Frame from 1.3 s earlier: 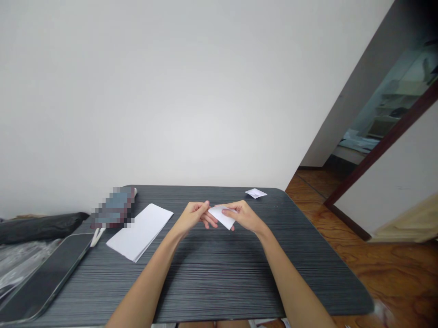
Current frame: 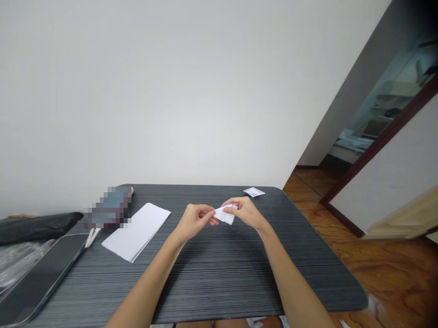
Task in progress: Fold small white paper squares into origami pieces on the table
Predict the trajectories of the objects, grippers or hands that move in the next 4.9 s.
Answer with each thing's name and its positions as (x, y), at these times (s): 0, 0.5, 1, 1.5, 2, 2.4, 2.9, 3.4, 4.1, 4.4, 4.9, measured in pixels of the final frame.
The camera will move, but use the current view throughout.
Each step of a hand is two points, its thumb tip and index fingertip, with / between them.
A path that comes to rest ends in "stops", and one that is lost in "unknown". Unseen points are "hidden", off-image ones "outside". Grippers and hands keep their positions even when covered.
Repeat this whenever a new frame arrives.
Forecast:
folded white origami paper: (224, 214) (224, 217) (220, 217) (220, 209) (217, 210) (218, 209) (217, 210) (217, 211) (219, 210) (218, 210) (215, 221)
left hand: (217, 213)/(219, 216) (218, 214)/(219, 221) (215, 209)/(213, 222) (212, 203)/(217, 202) (210, 203)/(210, 202) (213, 206)/(214, 203) (213, 206)/(213, 203) (214, 206)/(216, 206) (219, 210)/(219, 205) (219, 210)/(215, 211) (209, 217)/(212, 216)
right hand: (224, 210)/(220, 209) (223, 210)/(220, 213) (220, 208)/(217, 214) (223, 201)/(219, 203) (218, 204)/(217, 207) (219, 203)/(219, 206) (216, 202)/(216, 207) (216, 201)/(215, 208) (224, 200)/(217, 202) (223, 199)/(215, 206) (217, 216)/(214, 217)

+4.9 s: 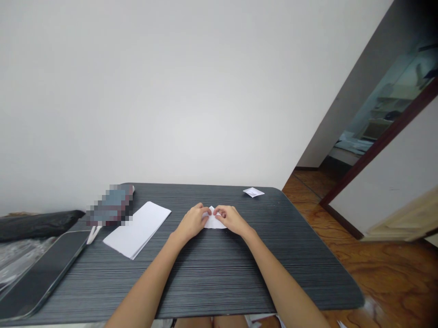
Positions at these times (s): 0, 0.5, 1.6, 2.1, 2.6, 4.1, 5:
left hand: (209, 216)/(212, 215) (215, 229)/(218, 221) (210, 223)/(215, 221) (205, 215)/(203, 219) (202, 217)/(211, 212) (206, 212)/(207, 213) (202, 212)/(205, 213)
right hand: (216, 215)/(214, 216) (218, 230)/(212, 220) (217, 221)/(211, 222) (222, 216)/(224, 219) (221, 215)/(218, 212) (219, 211)/(218, 213) (219, 215)/(213, 211)

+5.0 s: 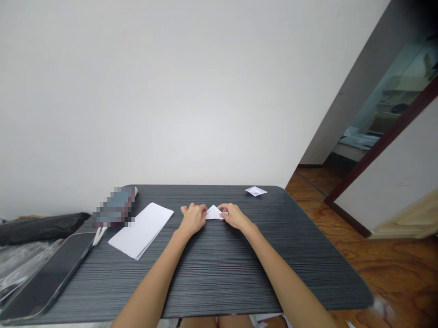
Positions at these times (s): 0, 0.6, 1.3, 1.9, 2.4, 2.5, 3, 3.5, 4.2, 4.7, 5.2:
folded white origami paper: (214, 213) (214, 213) (214, 216) (215, 213) (215, 218) (215, 217) (216, 219) (217, 217) (222, 218) (219, 199) (218, 206)
left hand: (205, 212)/(207, 214) (206, 211)/(208, 212) (208, 212)/(209, 214) (208, 215)/(207, 216) (207, 221)/(205, 224) (207, 220)/(204, 224) (207, 220)/(202, 222) (216, 229)/(219, 230) (218, 224)/(215, 221) (217, 206)/(218, 212) (214, 204)/(217, 196)
right hand: (222, 215)/(216, 211) (223, 215)/(216, 210) (224, 215)/(216, 216) (223, 214)/(219, 209) (224, 218)/(223, 220) (224, 217)/(223, 219) (225, 219)/(223, 216) (225, 230)/(217, 226) (240, 225)/(232, 220) (216, 203)/(217, 206) (222, 204)/(217, 196)

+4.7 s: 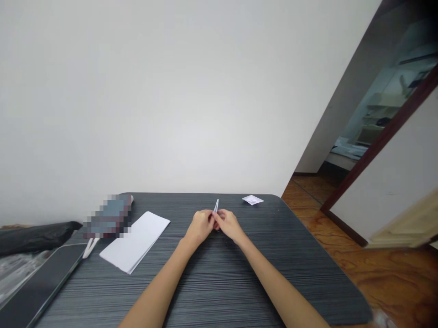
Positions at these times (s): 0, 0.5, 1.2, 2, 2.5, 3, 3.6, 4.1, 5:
folded white origami paper: (216, 208) (215, 215) (217, 214) (222, 223) (220, 220) (220, 217) (220, 216) (221, 216) (221, 211)
left hand: (214, 216)/(215, 221) (211, 213)/(215, 205) (215, 215)/(214, 205) (219, 219)/(221, 217) (217, 216)/(216, 210) (220, 219)/(217, 210) (214, 217)/(218, 216) (214, 219)/(221, 214) (220, 219)/(221, 220)
right hand: (213, 213)/(213, 216) (219, 214)/(214, 205) (220, 215)/(219, 204) (221, 214)/(220, 214) (224, 212)/(219, 211) (221, 217)/(221, 217) (227, 216)/(219, 211) (226, 217)/(218, 210) (222, 217)/(221, 222)

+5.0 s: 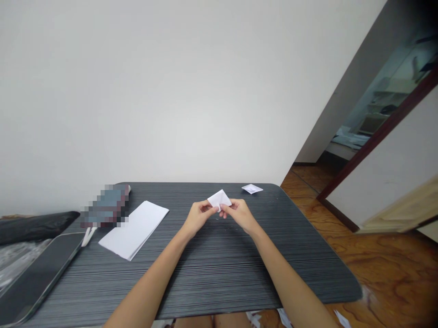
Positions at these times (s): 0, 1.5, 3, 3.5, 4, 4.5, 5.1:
folded white origami paper: (220, 200) (215, 199) (217, 189) (218, 194) (218, 193) (219, 195) (218, 210)
left hand: (219, 208)/(220, 209) (207, 200)/(212, 195) (206, 198)/(204, 194) (206, 198)/(205, 196) (206, 199)/(207, 194) (207, 200)/(210, 198) (214, 204)/(218, 194)
right hand: (221, 206)/(220, 210) (222, 202)/(219, 194) (231, 195)/(232, 189) (231, 195)/(232, 189) (233, 195)/(236, 191) (233, 195)/(232, 189) (227, 200)/(227, 193)

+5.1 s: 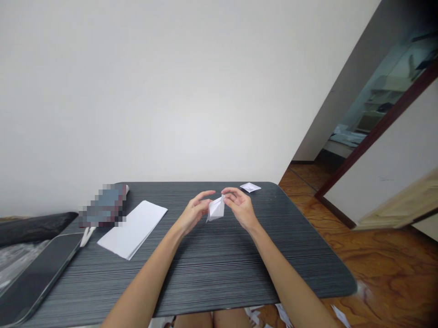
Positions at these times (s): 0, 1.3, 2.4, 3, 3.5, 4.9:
folded white origami paper: (216, 209) (215, 213) (215, 203) (217, 190) stops
left hand: (212, 203)/(216, 193) (220, 210)/(214, 190) (212, 206)/(216, 200) (205, 198)/(206, 194) (207, 199)/(205, 199) (201, 195)/(204, 195)
right hand: (225, 199)/(225, 192) (222, 201)/(221, 199) (224, 202)/(222, 204) (231, 193)/(229, 196) stops

